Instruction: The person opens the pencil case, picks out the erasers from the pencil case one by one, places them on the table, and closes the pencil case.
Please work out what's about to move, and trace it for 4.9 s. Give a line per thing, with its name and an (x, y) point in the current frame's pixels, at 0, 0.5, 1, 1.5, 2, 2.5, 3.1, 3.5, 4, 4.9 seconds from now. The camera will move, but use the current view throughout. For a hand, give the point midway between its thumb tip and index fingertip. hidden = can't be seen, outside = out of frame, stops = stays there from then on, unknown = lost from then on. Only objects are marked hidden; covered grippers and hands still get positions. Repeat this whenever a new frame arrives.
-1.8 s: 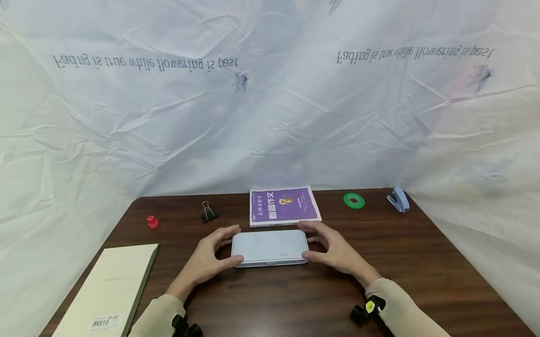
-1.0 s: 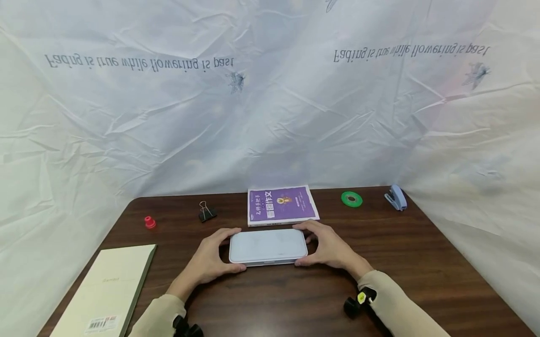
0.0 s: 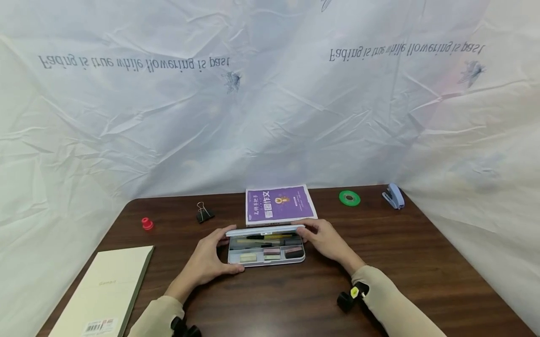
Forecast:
blue-gray eraser: (293, 242) (293, 242) (293, 242) (293, 242) (293, 242) (293, 242) (293, 242) (291, 240) (295, 232) (331, 218)
right hand: (296, 229) (300, 225) (300, 225) (305, 217) (295, 231) (294, 239) (294, 238) (293, 237) (302, 233) (334, 222)

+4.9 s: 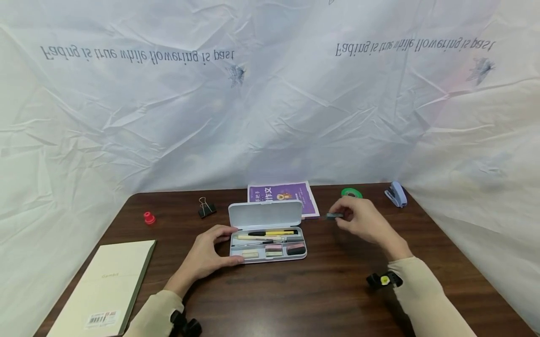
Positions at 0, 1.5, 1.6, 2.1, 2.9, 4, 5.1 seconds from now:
blue-gray eraser: (334, 215) (362, 227) stops
gray eraser: (294, 239) (294, 239) (294, 239) (294, 239) (294, 239) (292, 239) (313, 216)
right hand: (337, 220) (366, 230) (363, 224) (345, 207) (305, 212) (294, 242) (316, 219)

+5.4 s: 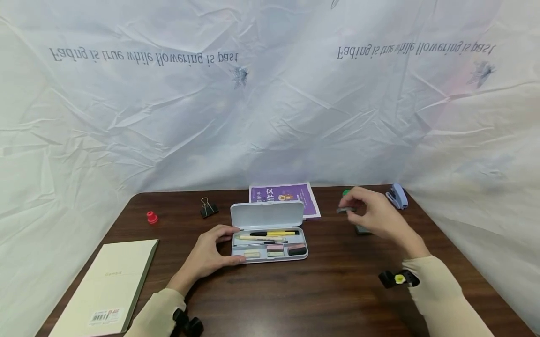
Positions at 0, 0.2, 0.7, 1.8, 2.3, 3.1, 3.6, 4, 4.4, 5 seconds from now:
gray eraser: (345, 210) (361, 214) (370, 233) (370, 243) stops
salmon pink eraser: (296, 246) (296, 246) (296, 246) (296, 246) (296, 246) (296, 246) (296, 246) (294, 246) (295, 242) (316, 224)
right hand: (347, 212) (364, 217) (375, 236) (371, 245) (347, 223) (299, 236) (298, 248) (294, 251) (294, 247) (316, 227)

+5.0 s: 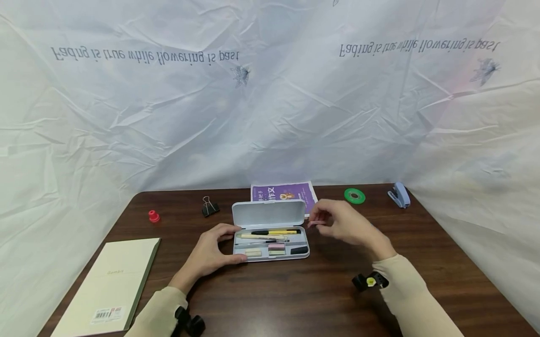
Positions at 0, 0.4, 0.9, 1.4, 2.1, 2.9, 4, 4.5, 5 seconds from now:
salmon pink eraser: (317, 223) (338, 215) (336, 224) (336, 228) stops
black eraser: (299, 250) (299, 250) (299, 250) (299, 250) (299, 250) (296, 250) (343, 226) (345, 238) (345, 244)
right hand: (318, 226) (339, 219) (337, 227) (335, 232) (316, 223) (297, 255) (344, 230) (345, 242) (345, 250)

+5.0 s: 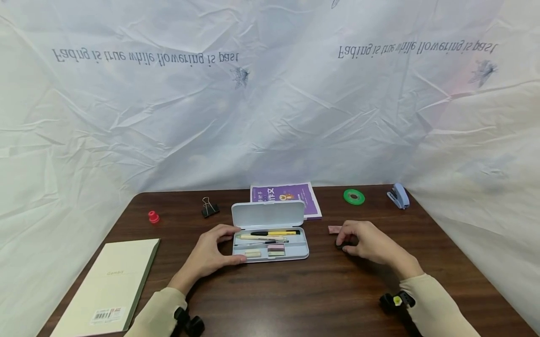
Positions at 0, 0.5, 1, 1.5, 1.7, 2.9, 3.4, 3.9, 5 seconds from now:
light pink eraser: (276, 247) (276, 247) (276, 247) (276, 247) (274, 247) (287, 234) (343, 227) (379, 248) (381, 259)
right hand: (344, 250) (332, 236) (298, 225) (277, 239) (275, 246) (287, 238) (346, 232) (381, 253) (384, 266)

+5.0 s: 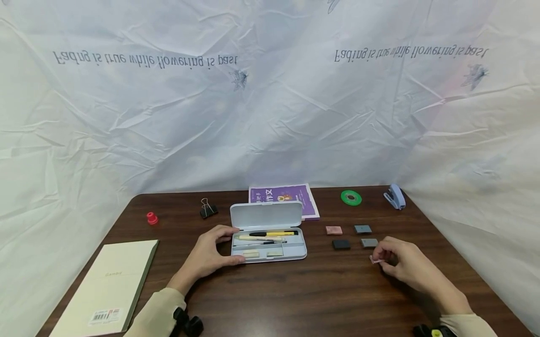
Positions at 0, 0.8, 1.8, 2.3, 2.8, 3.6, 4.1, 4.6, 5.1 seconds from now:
pale green eraser: (274, 253) (274, 253) (274, 253) (271, 253) (271, 253) (274, 245) (296, 228) (342, 227) (381, 248)
right hand: (381, 265) (352, 230) (275, 237) (271, 253) (270, 256) (272, 248) (297, 231) (345, 231) (383, 253)

